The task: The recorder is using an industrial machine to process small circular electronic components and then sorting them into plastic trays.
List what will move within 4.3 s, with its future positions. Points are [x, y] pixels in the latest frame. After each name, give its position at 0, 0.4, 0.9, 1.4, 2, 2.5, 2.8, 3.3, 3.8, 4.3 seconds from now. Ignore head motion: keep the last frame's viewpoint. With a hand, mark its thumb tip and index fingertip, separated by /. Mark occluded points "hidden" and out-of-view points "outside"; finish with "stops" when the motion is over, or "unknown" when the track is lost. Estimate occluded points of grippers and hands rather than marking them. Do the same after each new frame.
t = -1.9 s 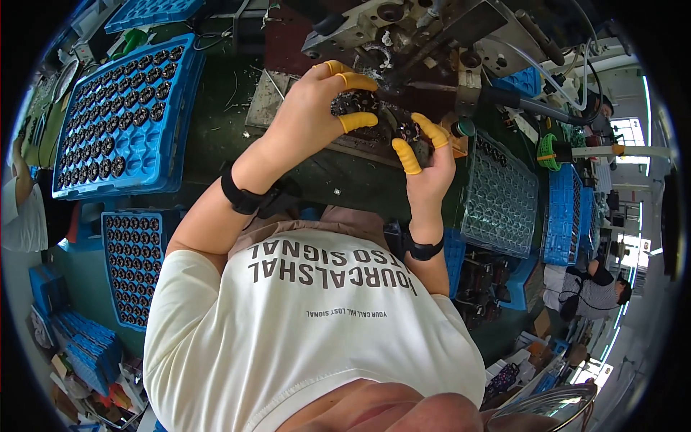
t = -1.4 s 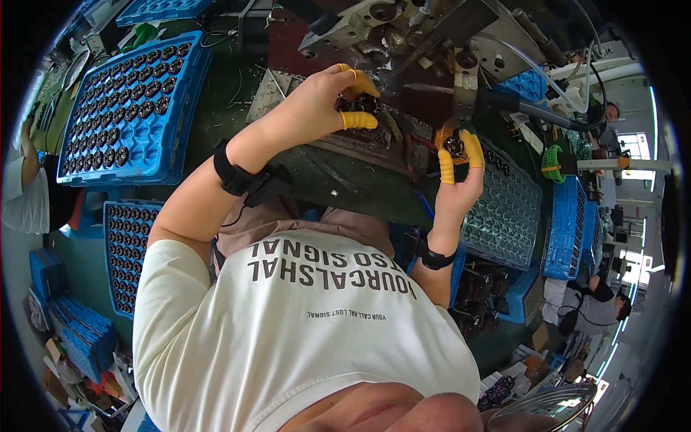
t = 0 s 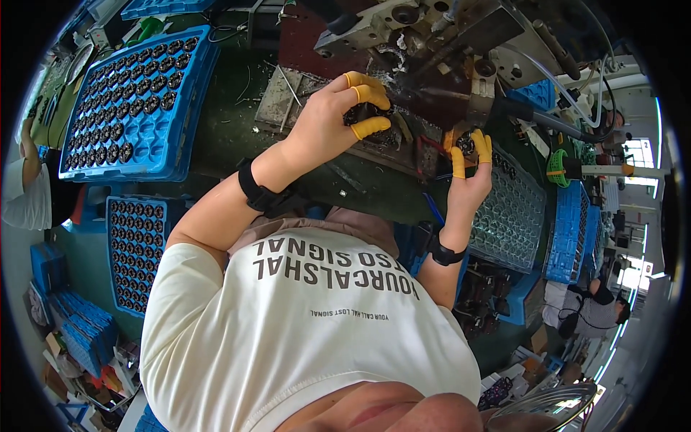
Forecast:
black round electronic component: [466, 144] [466, 145] [460, 148] [487, 168] hidden hidden hidden hidden hidden hidden
black round electronic component: [125, 152] [125, 152] hidden hidden [116, 155] [117, 151] [150, 107] [169, 99] stops
left hand: [385, 125]/[385, 104] [384, 126]/[383, 98] [209, 110]/[205, 94] [128, 137]/[124, 124] [131, 149]/[124, 136] [124, 150]/[114, 138] [150, 117]/[137, 98] [175, 112]/[162, 89] stops
right hand: [456, 149]/[476, 135] [454, 148]/[474, 137] [452, 154]/[472, 140] [483, 173]/[490, 163] [473, 186]/[490, 175] [417, 184]/[427, 174] [415, 184]/[424, 173] [413, 184]/[423, 173] [383, 147]/[409, 126] [361, 117]/[386, 100]

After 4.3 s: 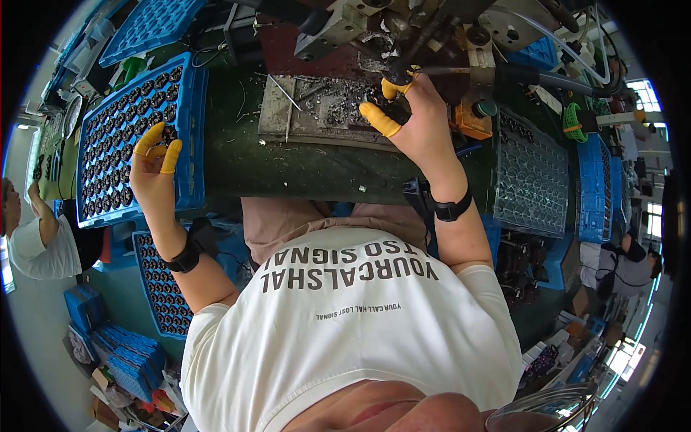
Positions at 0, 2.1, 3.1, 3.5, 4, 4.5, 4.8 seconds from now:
black round electronic component: [383, 99] [478, 120] [515, 139] [518, 138] [521, 137] hidden hidden
black round electronic component: [167, 136] [377, 101] stops
black round electronic component: hidden hidden [114, 191] [124, 165] [151, 135] [161, 132] [163, 136]
left hand: [177, 145]/[158, 127] [351, 125]/[334, 69] [126, 188]/[117, 182] [134, 158]/[121, 147] [160, 139]/[144, 127] [169, 139]/[150, 124] [174, 141]/[155, 126]
right hand: [364, 109]/[384, 87] [467, 118]/[483, 104] [511, 142]/[519, 137] [516, 141]/[520, 131] [518, 143]/[521, 132] [422, 170]/[431, 159] [408, 169]/[418, 159]

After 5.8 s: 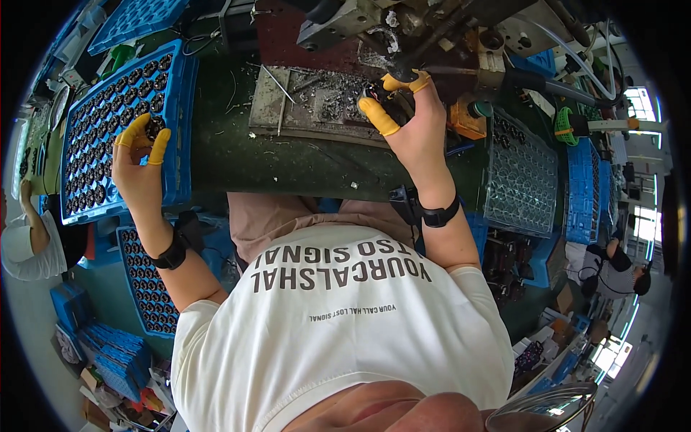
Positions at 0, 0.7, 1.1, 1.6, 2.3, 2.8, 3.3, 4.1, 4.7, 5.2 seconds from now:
black round electronic component: [377, 95] [381, 92] [428, 125] [448, 131] [461, 120] [548, 199] [444, 230] [446, 226] hidden hidden
black round electronic component: [154, 127] [156, 126] [365, 94] [375, 91] [375, 98] stops
black round electronic component: hidden hidden hidden hidden hidden hidden [85, 162] [102, 140] [146, 117] [146, 125]
left hand: [165, 134]/[146, 117] [169, 130]/[145, 113] [376, 114]/[371, 75] [387, 112]/[371, 77] [240, 118]/[231, 94] [116, 165]/[109, 154] [96, 159]/[89, 151] [121, 133]/[110, 120] [156, 131]/[137, 117] [158, 134]/[140, 124]
right hand: [358, 105]/[394, 79] [368, 105]/[398, 80] [409, 133]/[434, 107] [428, 139]/[451, 120] [449, 125]/[468, 112] [538, 198]/[555, 193] [436, 230]/[446, 227] [443, 224]/[446, 222] [411, 166]/[412, 152] [370, 111]/[388, 88]

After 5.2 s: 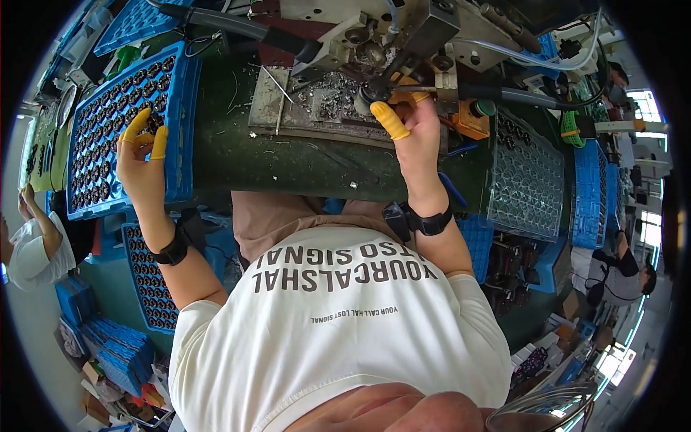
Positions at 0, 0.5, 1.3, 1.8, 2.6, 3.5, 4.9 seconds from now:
black round electronic component: [374, 93] [374, 94] [375, 91] [450, 130] [471, 112] [523, 156] hidden
black round electronic component: [152, 124] [155, 121] [166, 113] [368, 89] [370, 90] stops
left hand: [162, 133]/[145, 123] [159, 134]/[142, 116] [183, 119]/[163, 100] [380, 102]/[372, 68] [384, 111]/[368, 70] [103, 175]/[97, 168] [107, 156]/[92, 151]
right hand: [369, 110]/[387, 88] [369, 108]/[385, 86] [363, 107]/[389, 75] [432, 136]/[457, 117] [461, 116]/[479, 99] [517, 157]/[526, 148] [429, 161]/[431, 151]

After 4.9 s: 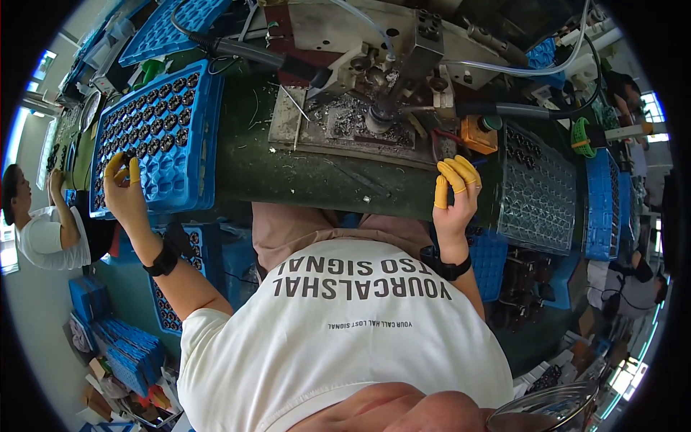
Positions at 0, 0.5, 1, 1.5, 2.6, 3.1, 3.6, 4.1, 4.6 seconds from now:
black round electronic component: [381, 113] [381, 113] [381, 113] [388, 109] [413, 184] stops
black round electronic component: [123, 171] [182, 125] [185, 128] [190, 129] [383, 108] stops
red-handled cutting pliers: [443, 144] [443, 144] [443, 144] [443, 144] [443, 144] [451, 133] [447, 122] [447, 119] [448, 114]
left hand: [133, 161]/[119, 154] [188, 135]/[171, 119] [194, 136]/[179, 120] [199, 135]/[184, 117] [394, 123]/[380, 91] [310, 133]/[287, 95] [182, 147]/[162, 135] stops

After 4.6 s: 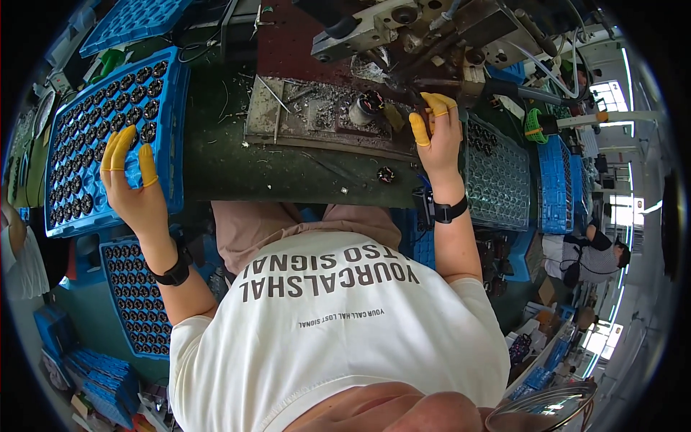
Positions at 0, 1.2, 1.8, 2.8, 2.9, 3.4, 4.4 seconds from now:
red-handled cutting pliers: [420, 108] hidden hidden hidden hidden hidden [422, 131]
left hand: [148, 147]/[128, 133] [151, 145]/[133, 134] [211, 128]/[203, 109] [363, 118]/[373, 98] [363, 118]/[373, 99] [366, 120]/[372, 97] [276, 133]/[269, 101]
right hand: [409, 113]/[423, 94] [360, 115]/[387, 91] [365, 113]/[377, 90] [376, 117]/[386, 104] [376, 117]/[386, 104] [376, 118]/[386, 103] [451, 129]/[458, 114]

